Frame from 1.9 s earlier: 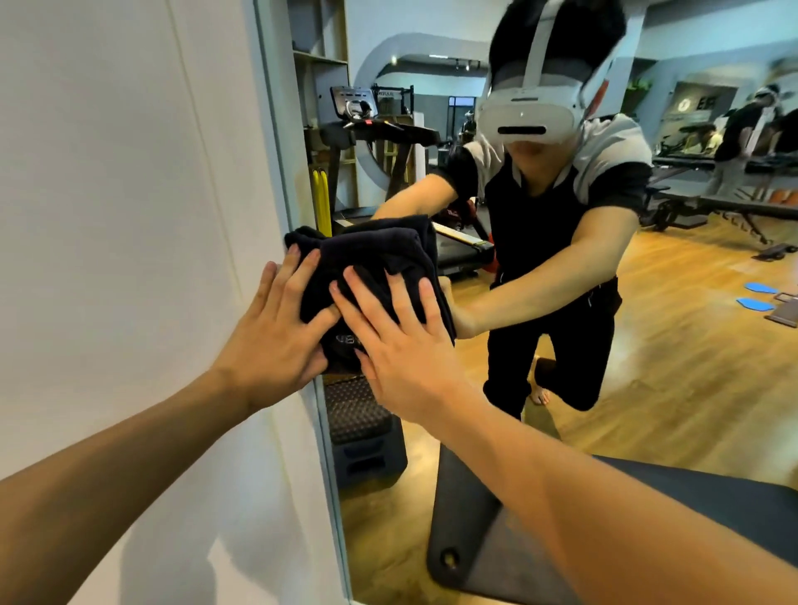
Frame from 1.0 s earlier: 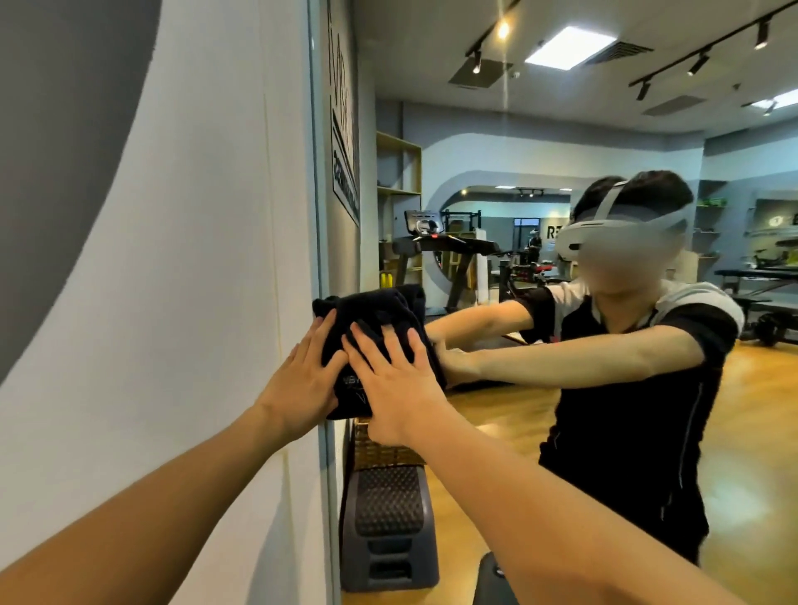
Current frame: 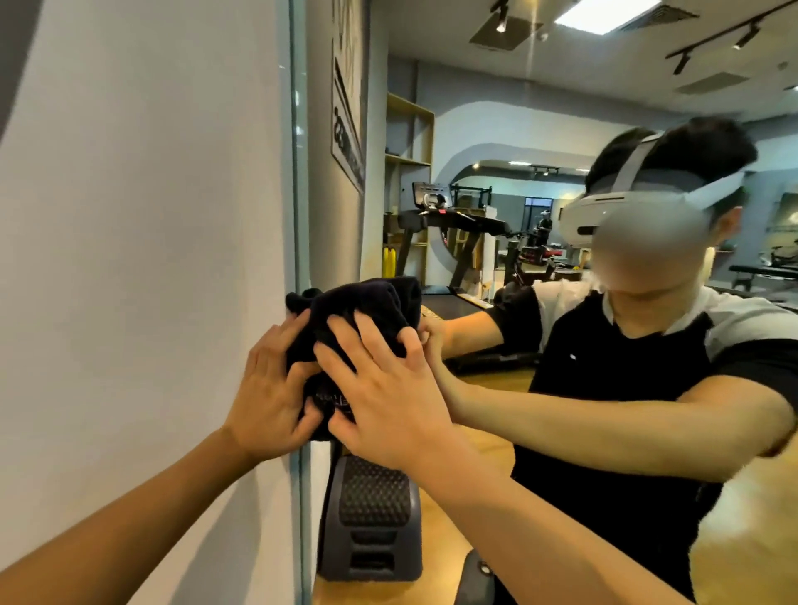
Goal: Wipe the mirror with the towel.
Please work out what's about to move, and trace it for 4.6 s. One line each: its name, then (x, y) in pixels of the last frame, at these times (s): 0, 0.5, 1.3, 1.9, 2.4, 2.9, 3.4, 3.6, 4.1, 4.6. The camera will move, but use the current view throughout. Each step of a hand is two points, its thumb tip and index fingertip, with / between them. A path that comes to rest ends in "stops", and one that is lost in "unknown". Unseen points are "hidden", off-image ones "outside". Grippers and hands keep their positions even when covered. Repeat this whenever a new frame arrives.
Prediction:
dark folded towel: (349, 357) (356, 390) (551, 494) outside outside outside outside outside outside outside
left hand: (326, 384)/(331, 350) (326, 416)/(329, 382) (546, 553)/(535, 472) outside outside outside outside outside outside outside
right hand: (335, 403)/(331, 341) (336, 441)/(333, 381) (560, 571)/(556, 483) outside outside outside outside outside outside outside

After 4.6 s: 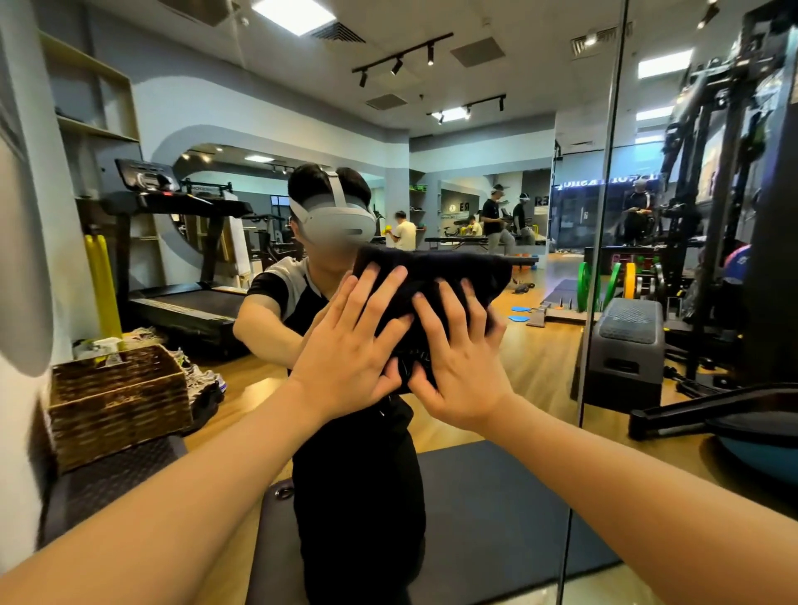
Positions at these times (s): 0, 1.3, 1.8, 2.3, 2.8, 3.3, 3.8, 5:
dark folded towel: (426, 314) (155, 345) (47, 365) (21, 401) (47, 501) (140, 500) (321, 472) (536, 453)
left hand: (392, 355)/(401, 313) (116, 389)/(115, 343) outside outside (13, 560)/(19, 510) (109, 550)/(127, 504) (290, 513)/(303, 476) (519, 476)/(527, 453)
right hand: (412, 359)/(422, 295) (131, 402)/(136, 322) outside/(13, 347) outside (53, 569)/(34, 496) (169, 549)/(144, 489) (340, 521)/(329, 464) (552, 490)/(545, 443)

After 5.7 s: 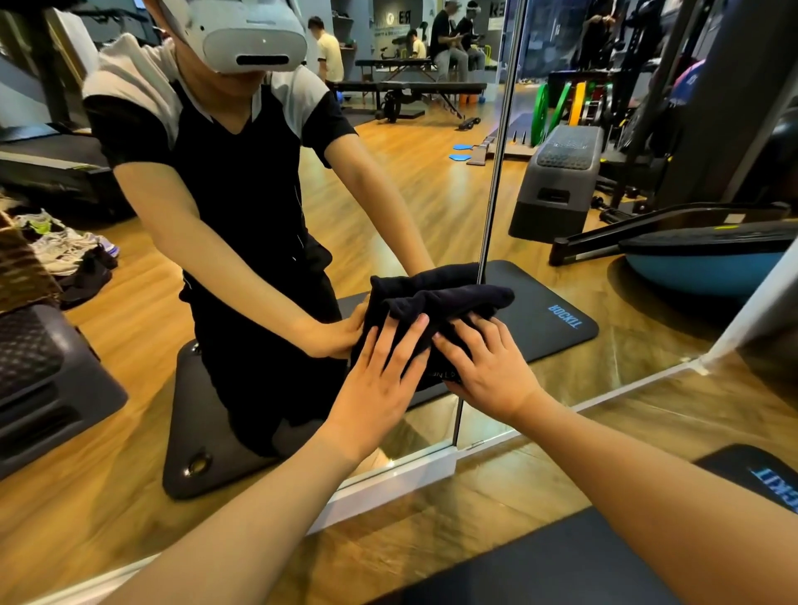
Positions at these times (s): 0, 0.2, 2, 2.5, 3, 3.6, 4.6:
dark folded towel: (434, 334) (433, 338) outside outside outside outside (220, 474)
left hand: (402, 361)/(421, 326) (403, 361)/(419, 331) outside outside outside outside (176, 556)/(185, 492)
right hand: (445, 373)/(438, 327) (443, 378)/(435, 331) (47, 541)/outside outside outside outside (282, 512)/(243, 476)

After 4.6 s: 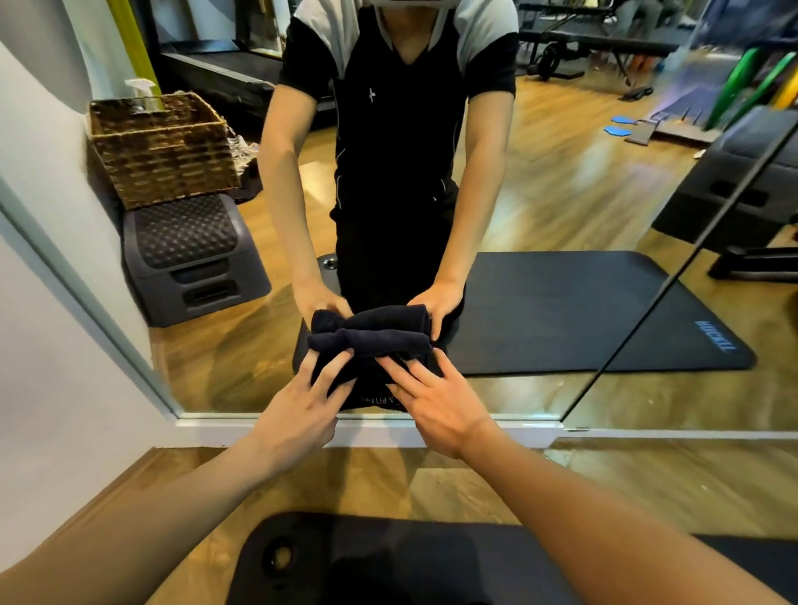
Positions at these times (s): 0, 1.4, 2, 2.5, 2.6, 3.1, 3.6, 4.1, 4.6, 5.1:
dark folded towel: (369, 364) (569, 370) (551, 400) (534, 403) (518, 403) (416, 403) (309, 410) (212, 415) (206, 411) (205, 416)
left hand: (327, 415)/(342, 369) (533, 411)/(553, 377) (511, 432)/(532, 401) (502, 432)/(516, 406) (486, 431)/(499, 406) (380, 433)/(394, 403) (264, 443)/(271, 416) (171, 460)/(178, 426) (153, 456)/(165, 437) (182, 423)/(186, 407)
right hand: (411, 414)/(386, 373) (614, 413)/(589, 389) (584, 453)/(568, 424) (566, 458)/(548, 422) (549, 457)/(532, 425) (442, 453)/(425, 419) (332, 452)/(316, 421) (230, 448)/(217, 427) (211, 427)/(206, 421) (225, 417)/(217, 403)

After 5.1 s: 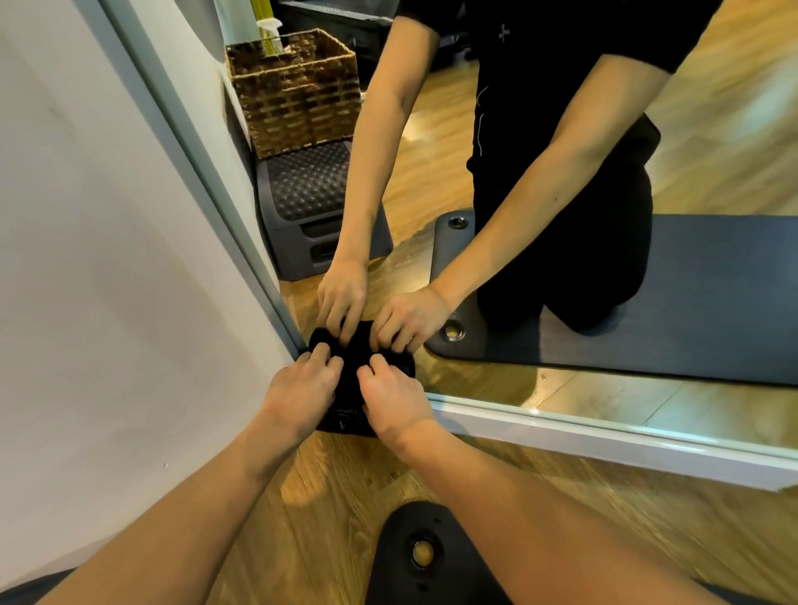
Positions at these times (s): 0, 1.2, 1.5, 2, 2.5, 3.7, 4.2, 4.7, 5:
dark folded towel: (353, 387) outside hidden hidden hidden hidden hidden hidden hidden
left hand: (330, 391)/(333, 374) outside unknown
right hand: (374, 392)/(365, 374) outside unknown

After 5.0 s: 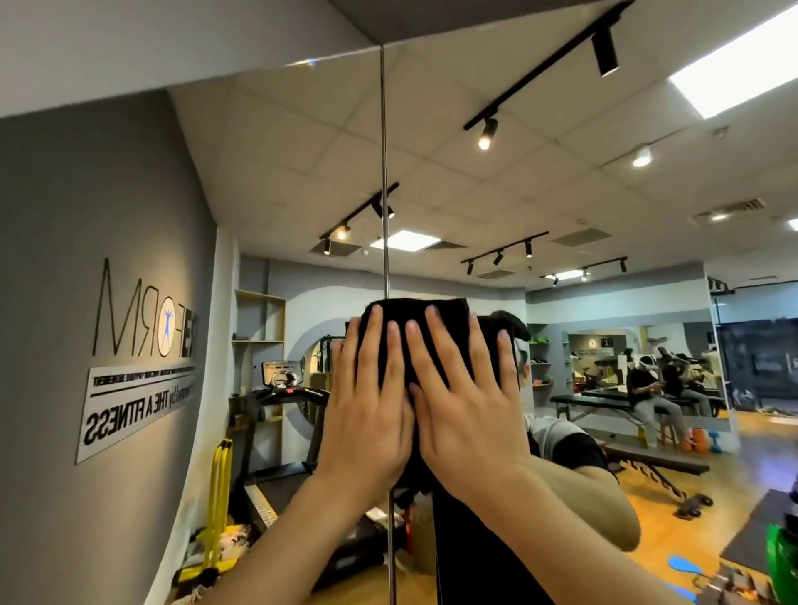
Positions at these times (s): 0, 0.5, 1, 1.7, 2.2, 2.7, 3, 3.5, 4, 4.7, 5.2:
dark folded towel: (421, 380) (402, 190) (396, 107) (401, 104) (567, 72) outside outside outside outside outside outside
left hand: (403, 383)/(393, 328) (388, 168)/(375, 125) (379, 65)/(370, 25) (390, 60)/(383, 36) (566, 25)/outside outside outside outside outside outside outside
right hand: (419, 386)/(419, 326) (397, 164)/(399, 119) (389, 57)/(387, 19) (403, 58)/(398, 28) (586, 20)/outside outside outside outside outside outside outside

